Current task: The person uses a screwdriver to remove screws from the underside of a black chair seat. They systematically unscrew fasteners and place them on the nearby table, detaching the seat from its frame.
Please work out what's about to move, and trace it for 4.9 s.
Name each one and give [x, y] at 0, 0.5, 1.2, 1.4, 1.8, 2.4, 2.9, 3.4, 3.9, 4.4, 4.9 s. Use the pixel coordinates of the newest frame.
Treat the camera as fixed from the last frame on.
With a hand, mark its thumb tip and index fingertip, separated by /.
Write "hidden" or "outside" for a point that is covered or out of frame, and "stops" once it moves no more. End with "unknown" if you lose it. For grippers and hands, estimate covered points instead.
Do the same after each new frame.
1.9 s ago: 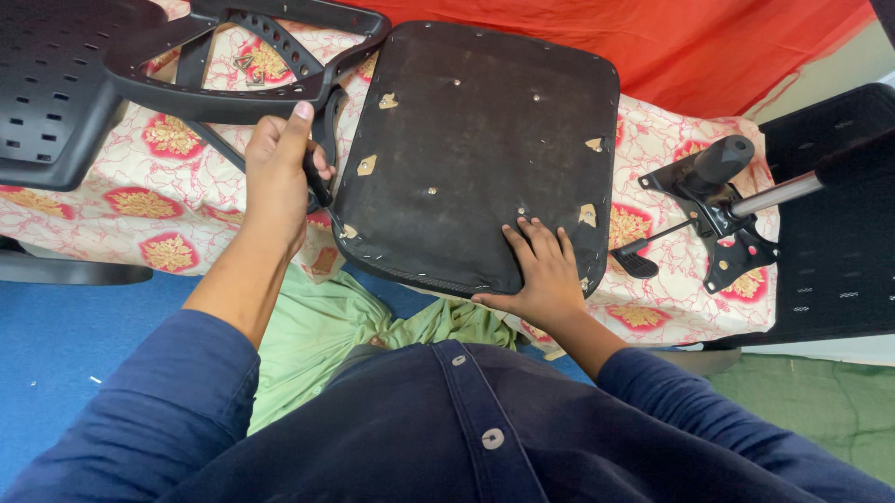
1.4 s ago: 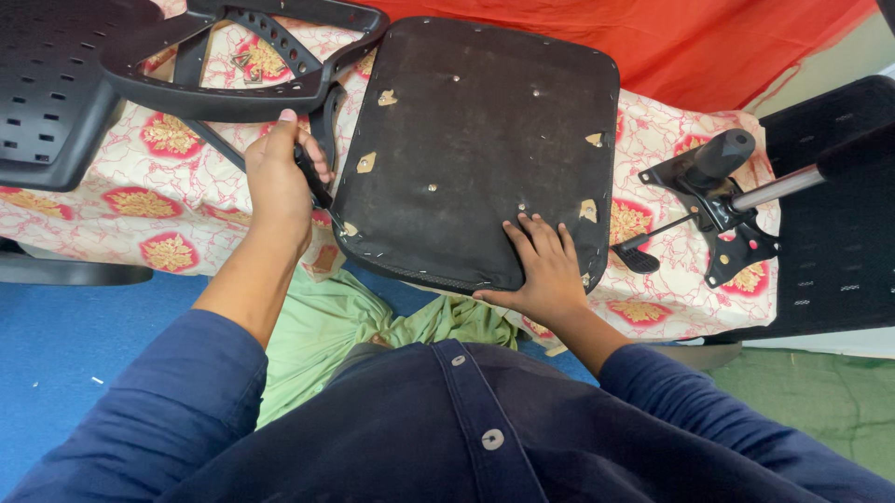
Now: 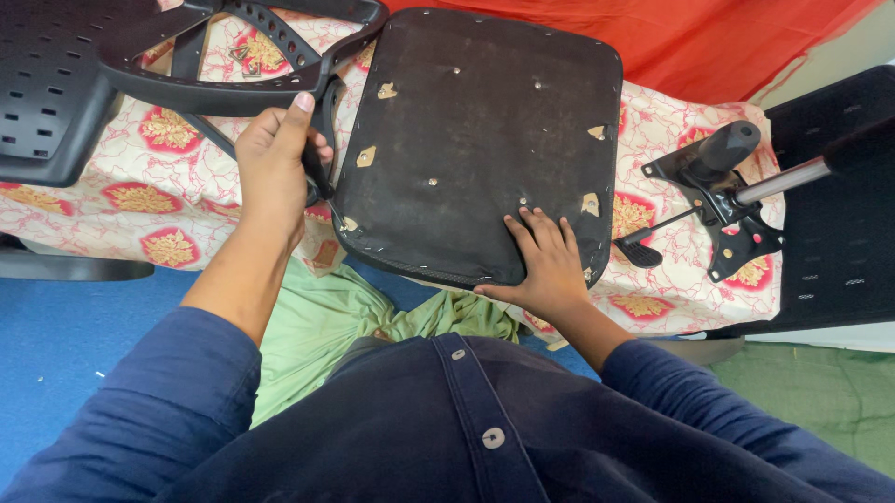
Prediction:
black-handled screwdriver: [317, 175] [317, 178] [299, 176] [292, 175] [308, 168] [349, 152] [365, 165] [358, 159] [340, 153] [419, 103] [437, 113]
left hand: [301, 97]/[310, 135] [300, 99]/[303, 135] [252, 93]/[288, 132] [263, 99]/[279, 135] [316, 94]/[326, 145] [346, 82]/[361, 131] [380, 100]/[380, 136] [381, 103]/[368, 130] [341, 69]/[345, 125] [417, 1]/[410, 71] [450, 18]/[439, 84]
right hand: [477, 296]/[511, 218] [481, 290]/[509, 219] [451, 193]/[440, 176] [434, 186]/[420, 174] [435, 180]/[429, 173] [520, 206]/[542, 175] [543, 221]/[564, 189] stops

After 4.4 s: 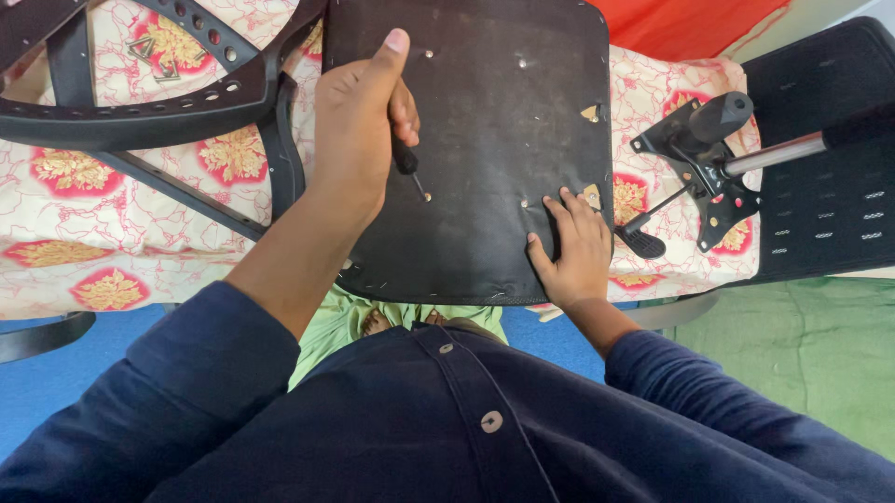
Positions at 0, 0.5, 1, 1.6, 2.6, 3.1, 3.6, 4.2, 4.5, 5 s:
black-handled screwdriver: [404, 156] [421, 156] [426, 155] [430, 158] [434, 156] [416, 159] [433, 157] [426, 150] [442, 130] [440, 147]
left hand: [392, 41]/[390, 120] [427, 48]/[420, 121] [437, 50]/[430, 125] [446, 59]/[434, 133] [461, 94]/[446, 123] [433, 91]/[425, 138] [449, 86]/[452, 140] [451, 91]/[441, 136] [485, 102]/[468, 143] [445, 74]/[445, 134]

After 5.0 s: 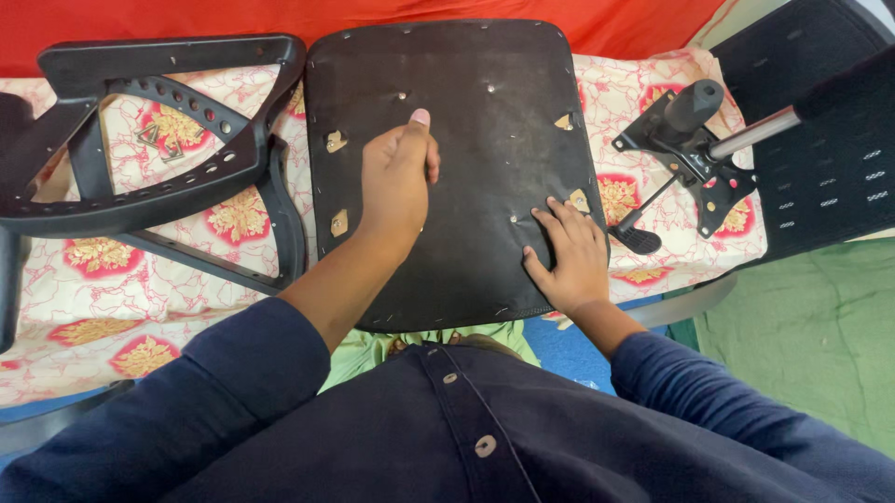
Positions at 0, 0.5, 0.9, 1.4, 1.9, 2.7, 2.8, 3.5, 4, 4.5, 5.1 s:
black-handled screwdriver: [427, 182] [408, 183] [399, 166] [402, 182] [408, 186] [402, 188] [405, 189] [372, 161] [407, 183] [406, 194] [449, 247]
left hand: [421, 115]/[429, 168] [433, 124]/[412, 164] [432, 122]/[433, 161] [409, 120]/[409, 166] [415, 121]/[417, 153] [396, 135]/[399, 186] [411, 138]/[406, 187] [403, 124]/[400, 153] [401, 144]/[409, 189] [418, 154]/[411, 192] [500, 316]/[482, 318]

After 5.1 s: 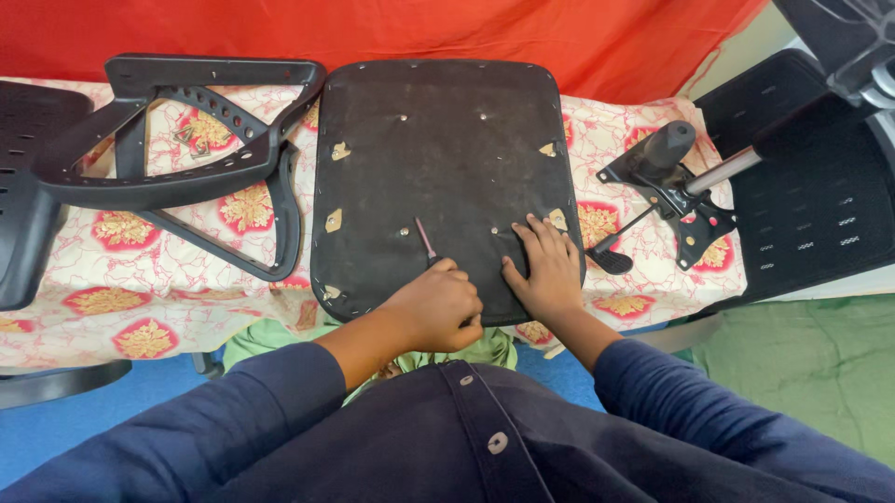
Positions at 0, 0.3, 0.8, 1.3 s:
black-handled screwdriver: [431, 254] [404, 224] hidden hidden
left hand: [473, 322]/[457, 324] [451, 282]/[443, 273] [454, 251]/[415, 168] [418, 195]/[392, 266]
right hand: [506, 262]/[518, 225] [506, 267]/[517, 228] [476, 245]/[493, 164] [493, 205]/[529, 227]

